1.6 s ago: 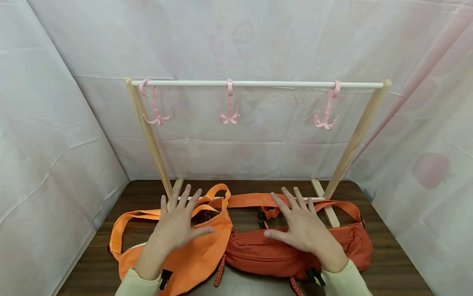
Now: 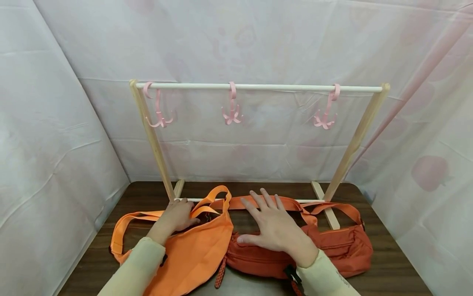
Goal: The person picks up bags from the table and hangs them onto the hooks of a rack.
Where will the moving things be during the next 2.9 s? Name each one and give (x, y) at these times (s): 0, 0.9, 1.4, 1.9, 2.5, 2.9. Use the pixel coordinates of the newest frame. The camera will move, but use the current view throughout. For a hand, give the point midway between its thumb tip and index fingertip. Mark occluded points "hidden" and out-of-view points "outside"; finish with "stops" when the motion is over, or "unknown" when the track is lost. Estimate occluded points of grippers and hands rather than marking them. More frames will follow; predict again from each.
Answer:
bright orange waist bag: (188, 258) (186, 259) (185, 260) (186, 263) (182, 267) (178, 268)
left hand: (194, 218) (185, 202) (186, 191) (188, 185) (173, 180) (157, 179)
right hand: (237, 219) (218, 212) (198, 192) (188, 180) (190, 173) (189, 171)

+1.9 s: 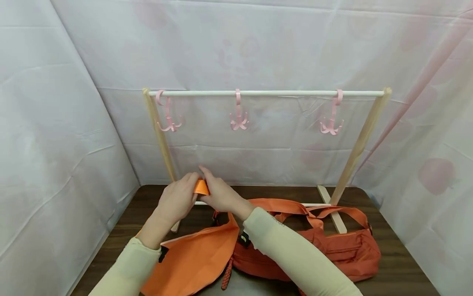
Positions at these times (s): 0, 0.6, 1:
left hand: (196, 187) (181, 182) (167, 181)
right hand: (196, 182) (198, 175) (197, 173)

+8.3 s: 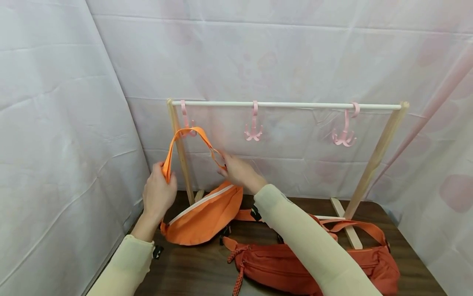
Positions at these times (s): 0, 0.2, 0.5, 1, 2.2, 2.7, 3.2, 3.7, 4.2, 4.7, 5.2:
rust-red waist bag with corded zipper pulls: (279, 269) (279, 269) (279, 269) (279, 269) (279, 269) (279, 269) (279, 269) (279, 269) (287, 266) stops
left hand: (165, 169) (165, 170) (163, 169) (162, 166) (211, 183) (231, 186) (255, 201) (263, 211) (260, 219) (265, 224) (274, 233)
right hand: (214, 161) (217, 162) (221, 163) (237, 167) (273, 187) (284, 195) (290, 204) (295, 217) (298, 225) (309, 224) (322, 220)

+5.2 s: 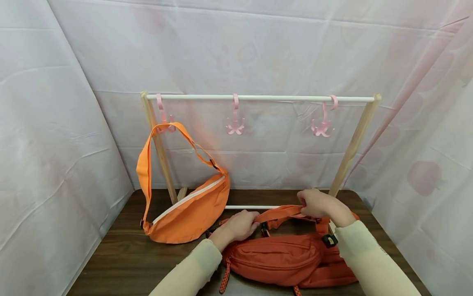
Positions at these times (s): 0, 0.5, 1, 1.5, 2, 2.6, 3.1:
rust-red waist bag with corded zipper pulls: (273, 259) (273, 260) (271, 262) (267, 260) (255, 243) (250, 234) (243, 211)
left hand: (258, 227) (253, 210) (240, 195) (234, 194) (226, 190) (215, 171) (210, 151)
right hand: (303, 211) (301, 199) (285, 196) (278, 190) (276, 186) (268, 164) (262, 146)

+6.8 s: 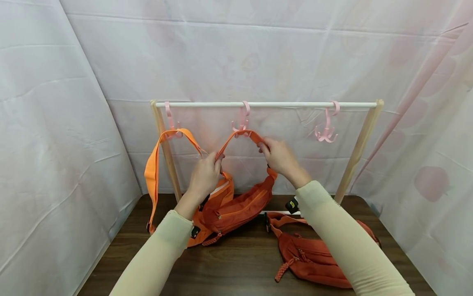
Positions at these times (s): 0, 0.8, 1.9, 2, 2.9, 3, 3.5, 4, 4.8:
left hand: (222, 159) (220, 170) (219, 178) (219, 179) (219, 184) (219, 185) (222, 187) (232, 194) (265, 214)
right hand: (258, 147) (259, 157) (265, 163) (267, 164) (279, 178) (282, 180) (293, 188) (304, 198) (317, 213)

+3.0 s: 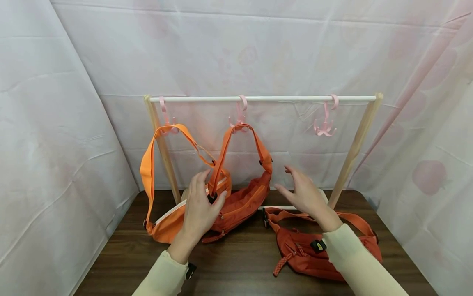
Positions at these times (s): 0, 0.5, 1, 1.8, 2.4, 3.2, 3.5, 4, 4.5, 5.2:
left hand: (216, 181) (219, 183) (229, 191) (263, 210) (282, 211) (286, 214) (285, 217) (281, 217) (279, 208) (289, 199)
right hand: (280, 176) (291, 184) (302, 194) (315, 209) (320, 214) (326, 214) (327, 216) (326, 216) (329, 205) (330, 193)

